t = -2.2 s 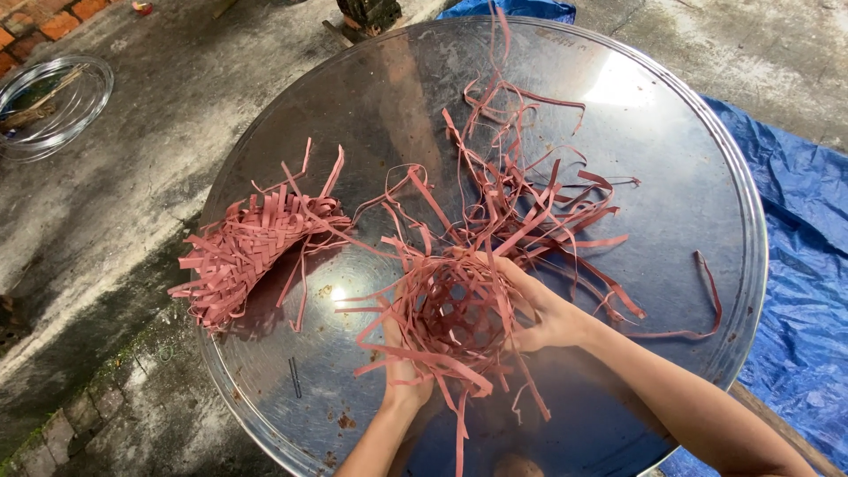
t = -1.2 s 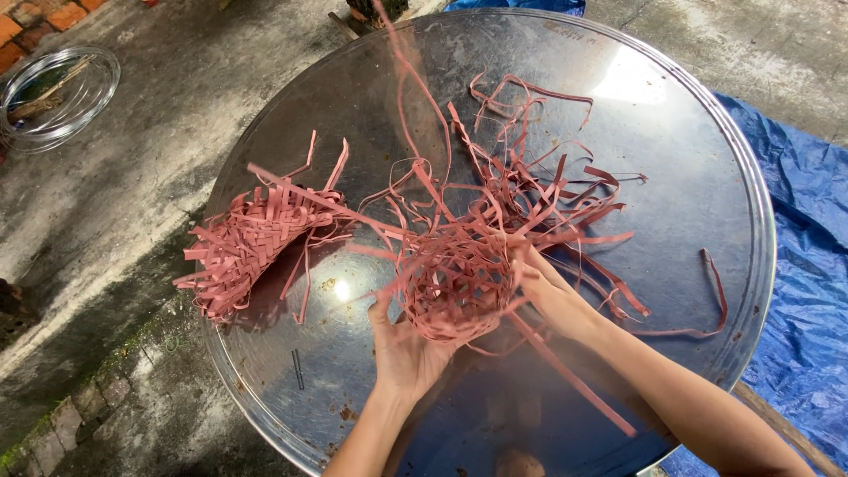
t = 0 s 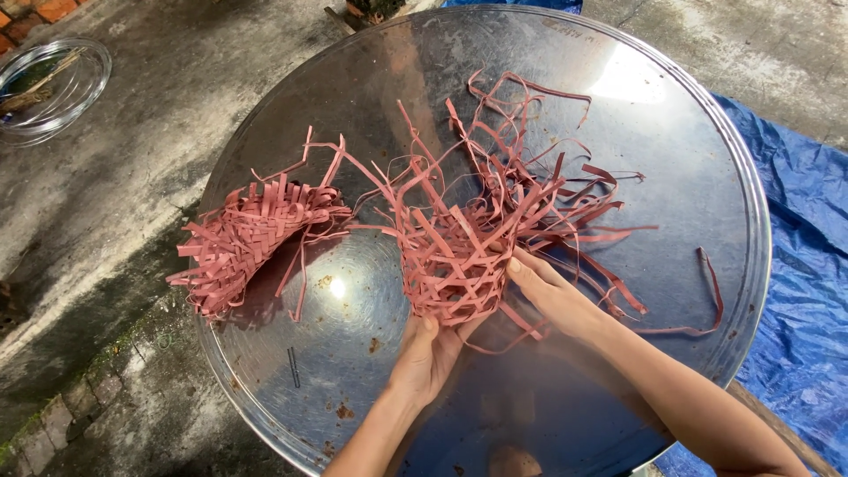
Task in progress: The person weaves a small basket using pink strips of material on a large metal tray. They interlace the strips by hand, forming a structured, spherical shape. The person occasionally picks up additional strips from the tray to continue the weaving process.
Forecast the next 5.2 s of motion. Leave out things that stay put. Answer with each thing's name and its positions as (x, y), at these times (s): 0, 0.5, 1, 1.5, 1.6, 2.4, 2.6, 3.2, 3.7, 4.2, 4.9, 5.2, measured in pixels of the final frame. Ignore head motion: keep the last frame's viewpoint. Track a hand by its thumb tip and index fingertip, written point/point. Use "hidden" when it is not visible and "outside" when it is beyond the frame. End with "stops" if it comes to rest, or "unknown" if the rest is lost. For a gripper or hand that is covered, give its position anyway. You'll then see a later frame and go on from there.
pink open-weave basket: (454, 269) (455, 273) (381, 269) (320, 262) (308, 275) (469, 265) (460, 264) (331, 239) (331, 254) (337, 254) (363, 245) (373, 247)
long pink weaving strip: hidden hidden hidden hidden hidden hidden hidden hidden hidden (533, 134) (691, 55) (677, 138)
tangle of loose pink strips: (527, 192) (527, 192) (527, 192) (543, 201) (540, 202) (532, 187) (535, 186) (570, 191) (522, 204) (517, 204) (549, 186) (553, 177)
left hand: (434, 317)/(455, 266) (443, 322)/(444, 278) (442, 326)/(381, 269) (428, 350)/(393, 282) (420, 353)/(385, 286) (491, 323)/(449, 262) (476, 326)/(422, 267) (363, 305)/(322, 241) (336, 316)/(312, 243) (321, 320)/(302, 246) (345, 299)/(333, 230) (350, 297)/(340, 231)
right hand: (506, 259)/(474, 244) (515, 261)/(517, 246) (552, 207)/(563, 178) (546, 231)/(545, 235) (548, 235)/(548, 237) (574, 208)/(560, 208) (582, 197)/(568, 196) (655, 184)/(625, 167) (550, 179)/(537, 170) (553, 137)/(537, 125) (719, 44)/(692, 71) (719, 70)/(695, 95)

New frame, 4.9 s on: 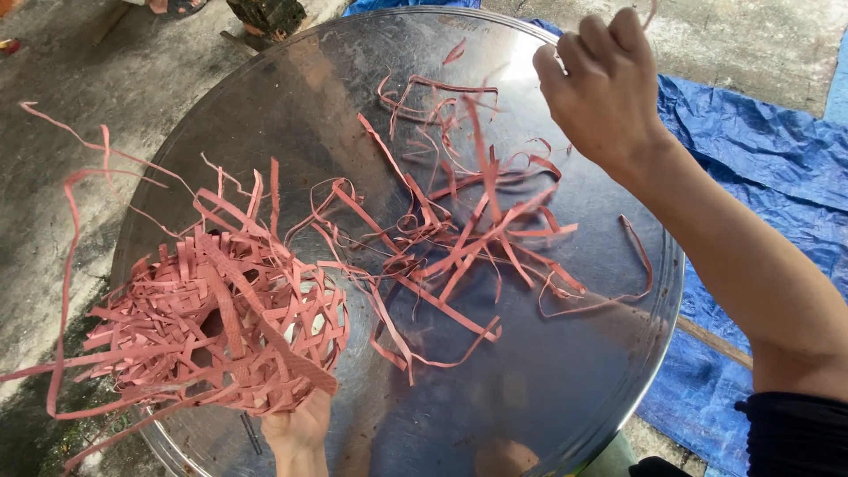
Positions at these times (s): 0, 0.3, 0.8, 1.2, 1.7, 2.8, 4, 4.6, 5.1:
pink open-weave basket: (268, 331) (280, 329) (284, 323) (354, 301) (366, 276) (386, 291) stops
long pink weaving strip: (563, 64) (571, 143) (544, 148) (492, 208) (503, 284) (423, 353) (407, 333) (400, 331) (454, 342)
tangle of loose pink strips: (457, 219) (459, 200) stops
left hand: (257, 401)/(237, 315) (263, 396)/(246, 312) (271, 395)/(260, 309) (354, 342)/(337, 289) (395, 309)/(326, 279) (320, 391)/(323, 373) (227, 397)/(272, 394) (191, 413)/(237, 412) (291, 449)/(331, 464)
right hand: (586, 50)/(567, 78) (593, 72)/(577, 100) (570, 160)/(556, 166) (512, 217)/(509, 212) (532, 279)/(527, 287) (471, 342)/(464, 336) (514, 289)/(499, 288) (531, 265)/(504, 273) (559, 216)/(520, 232)

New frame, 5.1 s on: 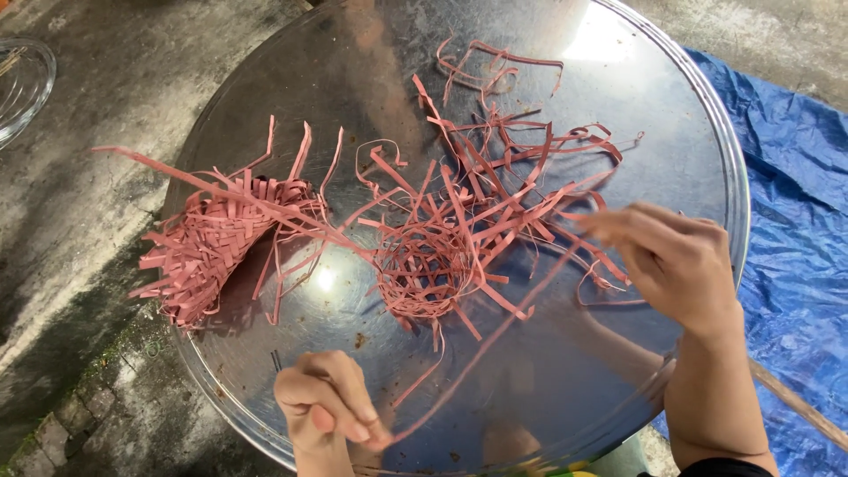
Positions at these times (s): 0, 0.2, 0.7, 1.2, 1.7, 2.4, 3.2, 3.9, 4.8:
pink open-weave basket: (423, 269) (423, 269) (423, 269) (423, 269) (429, 266) (461, 324) (474, 347) (474, 343) (483, 341)
long pink weaving strip: (497, 334) (474, 351) (520, 349) (572, 347) (631, 344) (620, 393) (619, 386) (607, 387) (578, 385)
left hand: (325, 414)/(361, 434) (252, 391)/(285, 406) (270, 395)/(315, 390) (490, 452)/(499, 411) (464, 313)/(456, 293) (427, 312)/(423, 293) (447, 320)/(459, 312) (452, 304)/(451, 310) (442, 307)/(447, 286)
right hand: (625, 217)/(581, 229) (632, 274)/(596, 293) (617, 303)/(598, 334) (529, 430)/(485, 393) (606, 283)/(579, 286) (495, 303)/(489, 301) (490, 299)/(471, 301) (486, 303)/(484, 313) (467, 299)/(482, 307)

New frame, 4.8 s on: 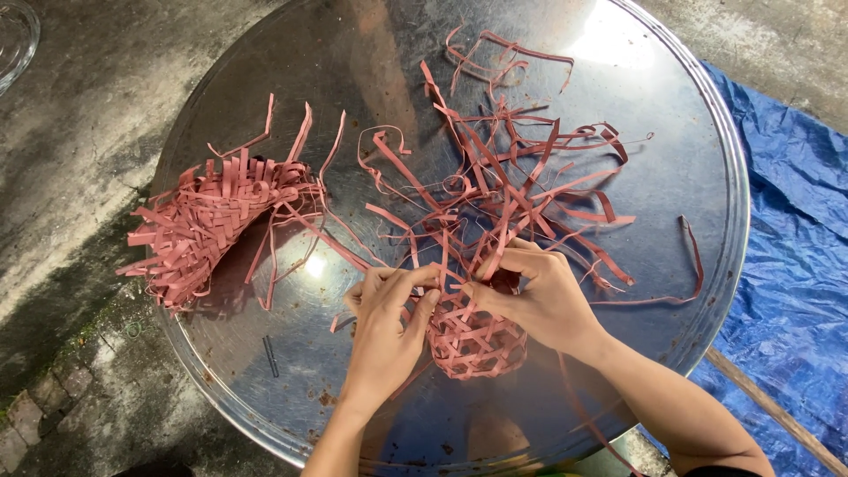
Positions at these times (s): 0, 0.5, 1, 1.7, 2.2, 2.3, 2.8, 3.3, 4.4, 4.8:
pink open-weave basket: (476, 331) (482, 332) (489, 332) (480, 335) (475, 339) (474, 340) (476, 345) (490, 356) stops
long pink weaving strip: (567, 378) (586, 384) (613, 367) (651, 342) (469, 285) (633, 230) (592, 228) (571, 238) (559, 232) (561, 230)
left hand: (437, 295)/(442, 275) (444, 297)/(451, 292) (443, 302)/(451, 293) (441, 303)/(438, 292) (435, 301)/(418, 308) (437, 301)/(418, 310) (447, 309)/(428, 309) (445, 320)/(442, 314) (499, 405)/(448, 317) (500, 410)/(449, 312)
right hand: (463, 288)/(477, 297) (462, 290)/(482, 295) (510, 296)/(511, 288) (486, 266)/(483, 284) (484, 277)/(477, 290) (487, 264)/(476, 283) (469, 290)/(461, 282) (454, 296)/(466, 297) (467, 296)/(460, 294) (471, 297)/(461, 294)

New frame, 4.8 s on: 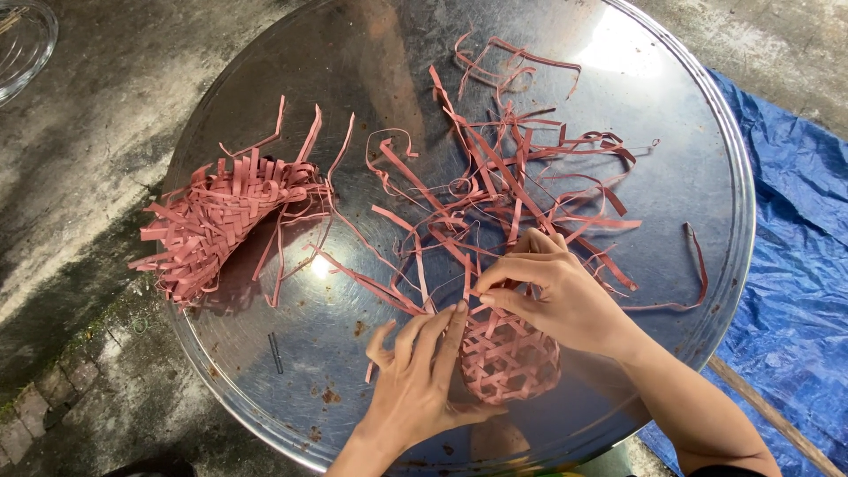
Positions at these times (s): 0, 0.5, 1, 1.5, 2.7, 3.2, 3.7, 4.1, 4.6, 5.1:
pink open-weave basket: (507, 354) (506, 352) (495, 348) (493, 340) (504, 333) (495, 337) (497, 336) (495, 339) stops
long pink weaving strip: (575, 233) (586, 234) (598, 237) (599, 243) (620, 221) (587, 257) (583, 256) (580, 265) (574, 250) (565, 234)
left hand: (510, 413)/(461, 313) (507, 411)/(455, 309) (494, 414)/(458, 296) (488, 406)/(460, 293) (481, 406)/(460, 287) (476, 400)/(461, 292) (477, 393)/(460, 291) (467, 396)/(480, 302) (462, 388)/(487, 286) (465, 400)/(490, 293)
right hand: (483, 298)/(474, 295) (477, 299)/(475, 295) (487, 290)/(478, 278) (492, 288)/(482, 287) (565, 259)/(564, 254) (538, 287)/(520, 288) (516, 259)/(518, 296) (502, 283)/(498, 279) (506, 293)/(499, 284) (521, 280)/(512, 285)

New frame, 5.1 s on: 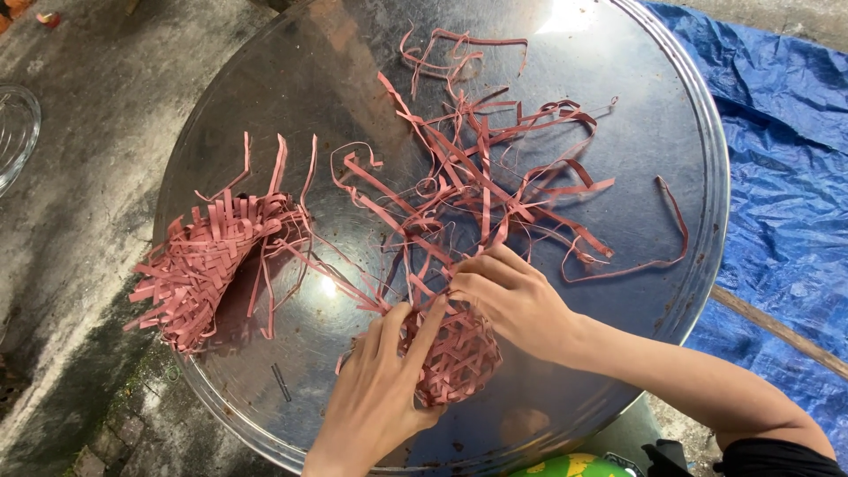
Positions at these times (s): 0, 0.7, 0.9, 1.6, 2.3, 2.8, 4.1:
long pink weaving strip: (504, 228) (501, 230) (501, 232) (496, 240) (497, 242) (496, 245) (487, 247)
left hand: (443, 409)/(441, 301) (449, 413)/(428, 301) (446, 419)/(428, 312) (447, 403)/(427, 311) (413, 377)/(427, 317) (454, 414)/(424, 314) (430, 357)/(426, 340)
right hand: (464, 284)/(455, 292) (456, 298)/(457, 275) (460, 306)/(456, 282) (456, 407)/(439, 314) (452, 382)/(441, 320) (465, 386)/(446, 311) (463, 394)/(440, 319)

